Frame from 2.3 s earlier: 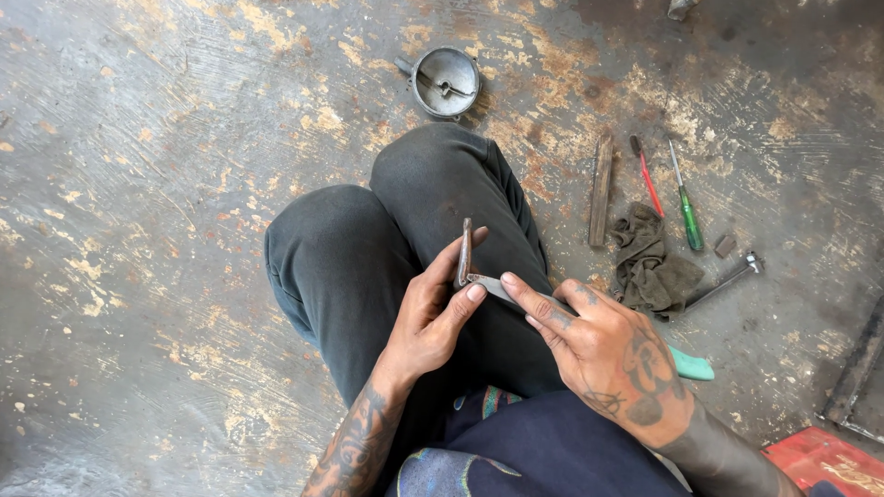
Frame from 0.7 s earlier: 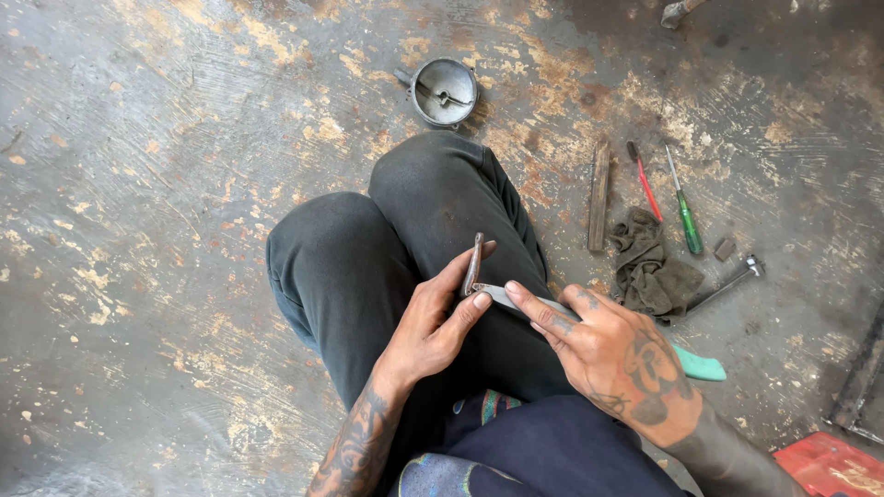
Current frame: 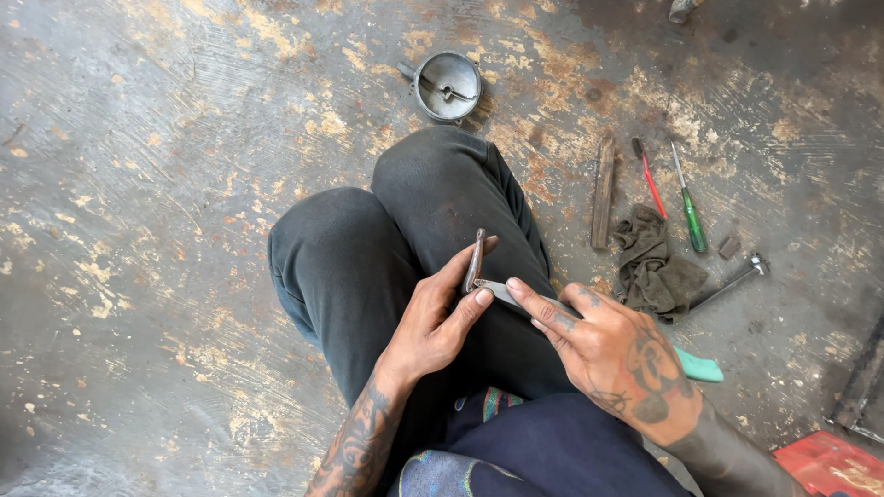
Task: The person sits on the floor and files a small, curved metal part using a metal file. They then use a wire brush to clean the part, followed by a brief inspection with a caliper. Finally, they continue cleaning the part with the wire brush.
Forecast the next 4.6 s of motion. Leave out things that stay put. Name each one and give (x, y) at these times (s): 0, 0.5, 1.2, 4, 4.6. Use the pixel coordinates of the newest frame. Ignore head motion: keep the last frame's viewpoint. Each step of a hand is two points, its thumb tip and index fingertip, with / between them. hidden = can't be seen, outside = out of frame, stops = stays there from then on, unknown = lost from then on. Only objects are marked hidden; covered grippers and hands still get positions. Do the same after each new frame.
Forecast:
curved metal lever with shaft: (470, 277) (466, 282) (482, 292) (341, 162) (359, 177)
knife-like file with green handle: (593, 324) (588, 321) (592, 330) (478, 121) (415, 149)
left hand: (488, 294)/(492, 242) (487, 288)/(498, 256) (490, 317)/(504, 256) (364, 176)/(364, 151) (384, 178)/(376, 155)
right hand: (545, 329)/(510, 281) (542, 322)/(511, 275) (544, 338)/(508, 296) (448, 132)/(432, 123) (418, 148)/(406, 134)

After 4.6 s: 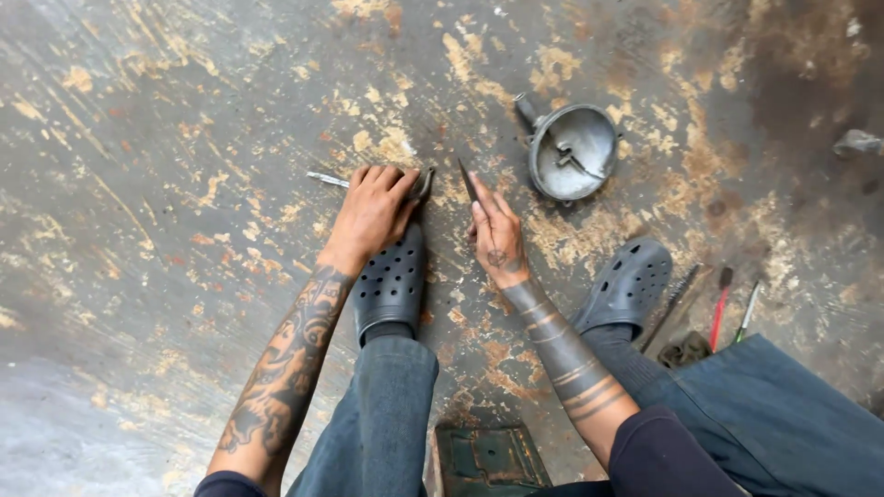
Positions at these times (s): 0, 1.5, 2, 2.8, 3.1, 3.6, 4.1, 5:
curved metal lever with shaft: (380, 191) (397, 193) (414, 242) (396, 252) (368, 260) (355, 251) (391, 283) (388, 302)
knife-like file with green handle: (475, 202) (492, 227) (499, 258) (484, 250) (526, 256) (493, 269) (455, 295) (481, 297)
left hand: (413, 205)/(415, 170) (409, 197)/(418, 192) (417, 270)/(424, 236) (387, 265)/(409, 257) (344, 268)/(382, 258) (333, 261)/(373, 243) (401, 315)/(404, 273) (413, 312)/(411, 286)
right hand: (480, 203)/(472, 173) (490, 222)/(490, 186) (491, 254)/(504, 198) (482, 255)/(473, 206) (524, 232)/(520, 193) (503, 253)/(472, 225) (434, 316)/(410, 283) (458, 304)/(436, 275)

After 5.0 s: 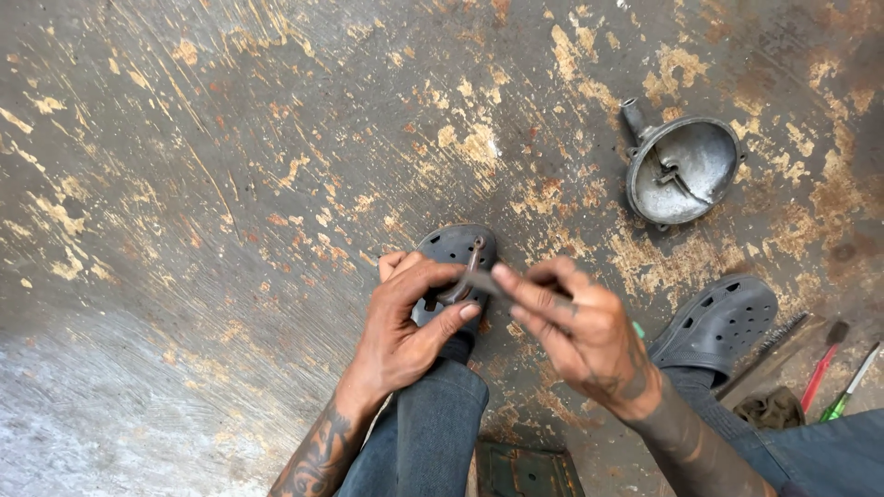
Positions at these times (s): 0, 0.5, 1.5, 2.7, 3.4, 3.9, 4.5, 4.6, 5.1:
curved metal lever with shaft: (447, 294) (445, 287) (439, 267) (458, 268) (460, 268) (451, 267) stops
knife-like file with green handle: (547, 300) (555, 287) (527, 289) (563, 287) (568, 293) (558, 308) (556, 296) (557, 293) (553, 301)
left hand: (472, 308)/(472, 279) (469, 304)/(466, 274) (430, 270)/(453, 261) (457, 277)/(467, 266) (455, 279)/(465, 268) (450, 275)/(460, 267) stops
right hand: (520, 304)/(501, 271) (525, 293)/(500, 262) (504, 269)/(474, 223) (523, 279)/(499, 234) (524, 283)/(499, 239) (510, 287)/(486, 246) (510, 282)/(484, 241) (509, 285)/(481, 243) (504, 286)/(481, 245)

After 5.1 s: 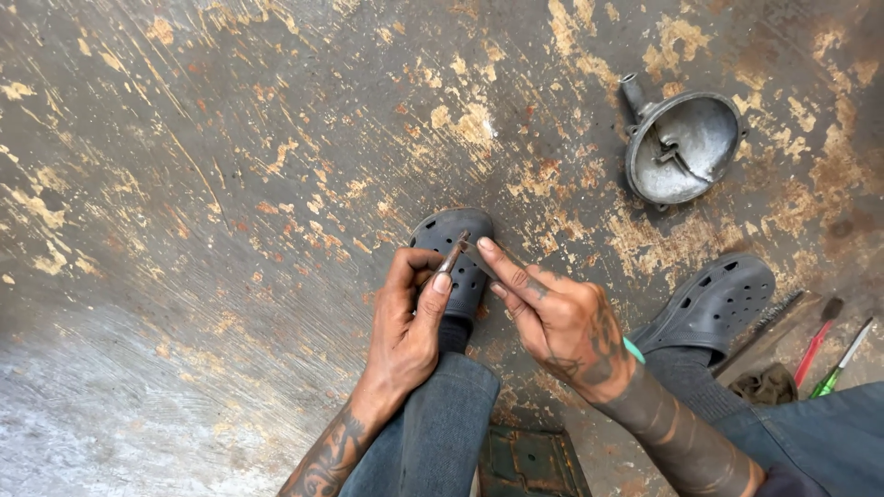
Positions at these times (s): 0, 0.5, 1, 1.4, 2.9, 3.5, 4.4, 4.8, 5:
curved metal lever with shaft: (445, 266) (445, 264) (447, 264) (445, 264) (396, 275) hidden hidden hidden hidden
knife-like file with green handle: (550, 300) (544, 316) (551, 295) (555, 300) (669, 342) hidden hidden hidden hidden
left hand: (442, 275)/(450, 266) (440, 272)/(448, 265) (441, 272)/(449, 265) (439, 274)/(448, 266) (390, 281)/(399, 235) unknown
right hand: (499, 285)/(476, 244) (491, 300)/(465, 258) (497, 290)/(474, 250) (502, 288)/(478, 247) (662, 318)/(644, 262) unknown

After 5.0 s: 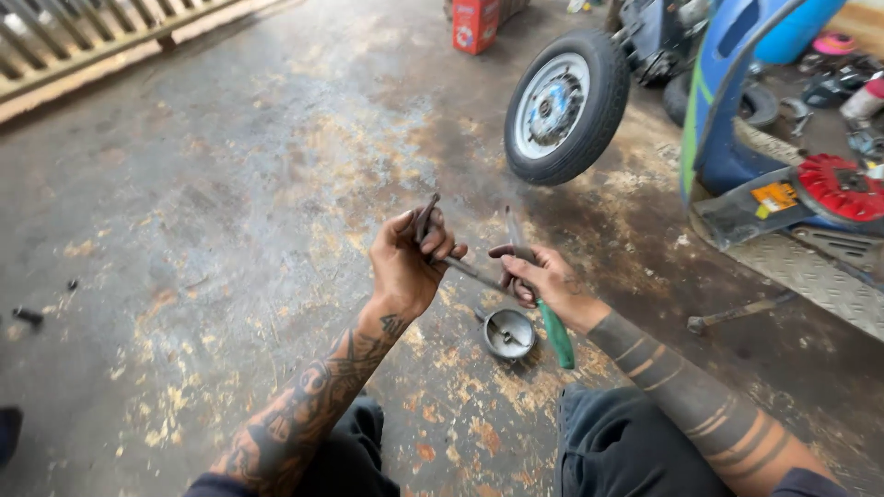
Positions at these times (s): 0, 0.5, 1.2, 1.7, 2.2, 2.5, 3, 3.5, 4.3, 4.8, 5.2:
curved metal lever with shaft: (453, 262) (460, 242) (487, 260) (483, 258) (488, 251) (477, 260) (486, 247) (483, 255) (493, 241) (471, 247) (462, 239)
knife-like file with green handle: (537, 293) (554, 283) (583, 271) (577, 265) (588, 254) (579, 258) (588, 252) (580, 252) (591, 247) (563, 264) (556, 264)
left hand: (406, 210)/(435, 219) (428, 210)/(445, 193) (442, 227)/(458, 230) (431, 214)/(443, 248) (449, 231)/(451, 231) (409, 206)/(439, 248) (434, 229)/(445, 224) (424, 214)/(445, 235) (458, 238)/(460, 236) (430, 219)/(441, 220) (436, 227)/(426, 197)
right hand: (508, 257)/(497, 262) (518, 269)/(514, 254) (555, 237)/(555, 241) (559, 225)/(561, 238) (566, 220)/(570, 233) (556, 226)/(561, 240) (562, 222)/(568, 230) (560, 216)/(563, 229) (570, 211)/(574, 224) (546, 223)/(549, 237) (533, 230)/(535, 237)

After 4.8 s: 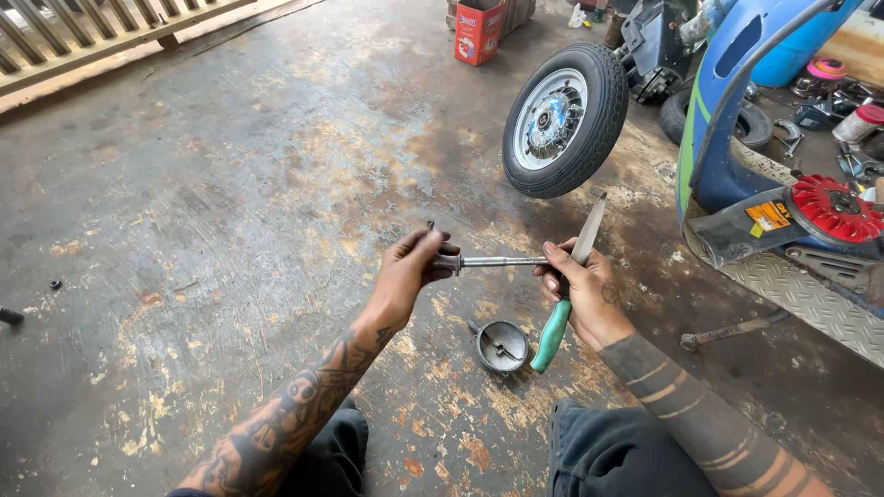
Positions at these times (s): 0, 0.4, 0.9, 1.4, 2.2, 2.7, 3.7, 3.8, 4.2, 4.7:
curved metal lever with shaft: (474, 262) (465, 254) (447, 247) (459, 247) (467, 241) (463, 248) (471, 253) (475, 258) (459, 259) (488, 297)
knife-like file with green handle: (568, 283) (560, 283) (540, 300) (550, 292) (561, 285) (552, 299) (550, 300) (551, 301) (547, 303) (542, 300)
left hand: (434, 232)/(445, 234) (439, 241)/(430, 210) (418, 220)/(422, 220) (433, 235)/(432, 225) (431, 222)/(442, 219) (442, 231)/(448, 218) (434, 230)/(461, 225) (443, 235)/(470, 231) (467, 266)/(471, 275) (487, 315)/(502, 299)
right hand: (552, 240)/(554, 255) (538, 247)/(539, 254) (508, 273)/(504, 268) (519, 262)/(513, 259) (535, 251)/(530, 245) (519, 276)/(510, 270) (520, 271)/(511, 269) (521, 271)/(512, 268) (521, 278)/(517, 272) (531, 296)/(522, 273)

